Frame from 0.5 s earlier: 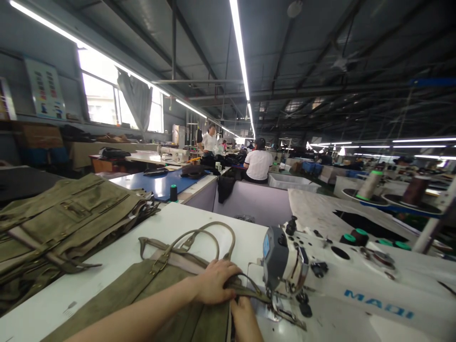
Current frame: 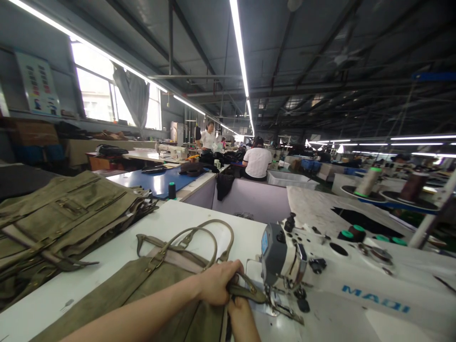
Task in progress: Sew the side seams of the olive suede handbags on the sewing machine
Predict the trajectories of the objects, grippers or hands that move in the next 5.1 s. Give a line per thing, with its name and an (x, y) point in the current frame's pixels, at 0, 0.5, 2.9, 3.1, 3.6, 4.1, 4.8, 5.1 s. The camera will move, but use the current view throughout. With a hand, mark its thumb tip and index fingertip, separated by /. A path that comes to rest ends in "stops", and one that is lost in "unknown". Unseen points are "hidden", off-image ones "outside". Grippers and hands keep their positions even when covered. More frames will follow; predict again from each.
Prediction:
olive suede handbag: (160, 299) (164, 299) outside outside (142, 328) (154, 304) (148, 310) outside
left hand: (225, 300)/(241, 279) (219, 294)/(249, 273) (238, 292)/(243, 282) (230, 272)/(234, 268) (222, 277)/(239, 282) (220, 283)/(221, 279) (231, 284)/(230, 273) (234, 297)/(231, 286)

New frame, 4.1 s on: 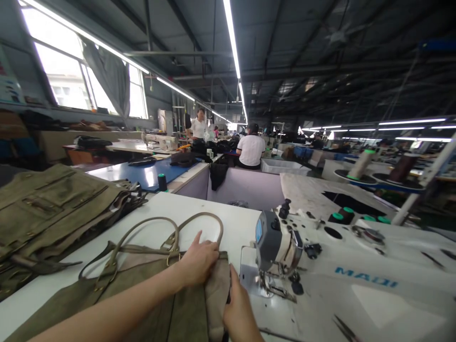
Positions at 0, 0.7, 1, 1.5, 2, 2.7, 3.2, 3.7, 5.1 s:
olive suede handbag: (146, 299) (140, 306) outside outside outside outside (178, 295) (180, 331) outside
left hand: (215, 272)/(216, 268) (227, 272)/(225, 262) (230, 283)/(226, 274) (233, 282)/(231, 270) (230, 284)/(230, 272) (229, 300)/(229, 294) (254, 262)/(252, 257) (257, 270)/(256, 265) outside
right hand: (223, 295)/(227, 262) (233, 313)/(218, 280) outside outside outside outside outside/(243, 332) outside outside

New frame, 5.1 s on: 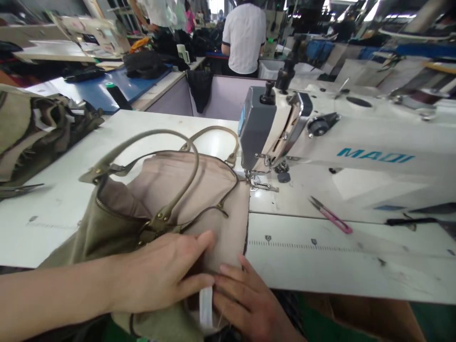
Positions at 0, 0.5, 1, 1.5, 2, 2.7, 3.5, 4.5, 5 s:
olive suede handbag: (157, 233) (157, 235) (158, 238) (158, 240) (174, 228) (175, 223) (175, 218) (187, 173) (166, 181)
left hand: (208, 292)/(208, 264) (200, 288)/(205, 281) (208, 292)/(216, 274) (209, 284)/(212, 279) (217, 238)/(247, 226) (222, 218)/(244, 221) (234, 229)/(237, 220) (232, 173)/(234, 179) (209, 247)/(196, 236)
right hand: (225, 312)/(211, 298) (249, 264)/(240, 252) (246, 282)/(236, 261) (241, 271)/(229, 263) (243, 276)/(226, 270) (241, 289)/(224, 270) (252, 261)/(240, 260) (251, 207)/(238, 204) (252, 202)/(239, 196)

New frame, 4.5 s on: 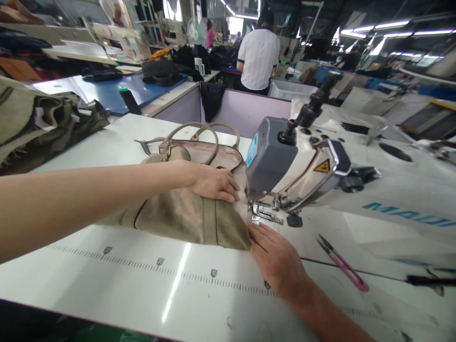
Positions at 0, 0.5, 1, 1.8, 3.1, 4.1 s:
olive suede handbag: (185, 195) (160, 207) (163, 213) (158, 225) (160, 223) (159, 214)
left hand: (234, 200)/(236, 205) (197, 314)/(183, 283) unknown
right hand: (252, 246)/(238, 237) (254, 238)/(240, 228) (233, 272)/(221, 274) (254, 238)/(246, 224) (249, 246)/(235, 239) (254, 235)/(244, 233)

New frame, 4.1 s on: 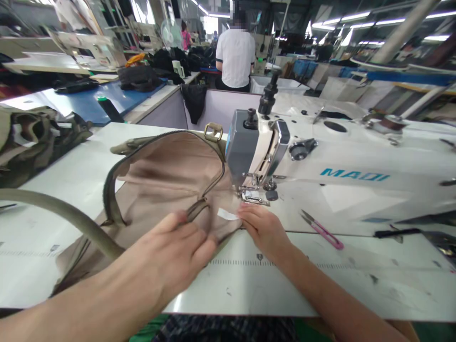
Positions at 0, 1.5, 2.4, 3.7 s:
olive suede handbag: (153, 209) (155, 235) (163, 198) (168, 207)
right hand: (243, 217)/(235, 217) (240, 259)/(232, 263) (240, 227)/(229, 227) (246, 260)/(228, 252)

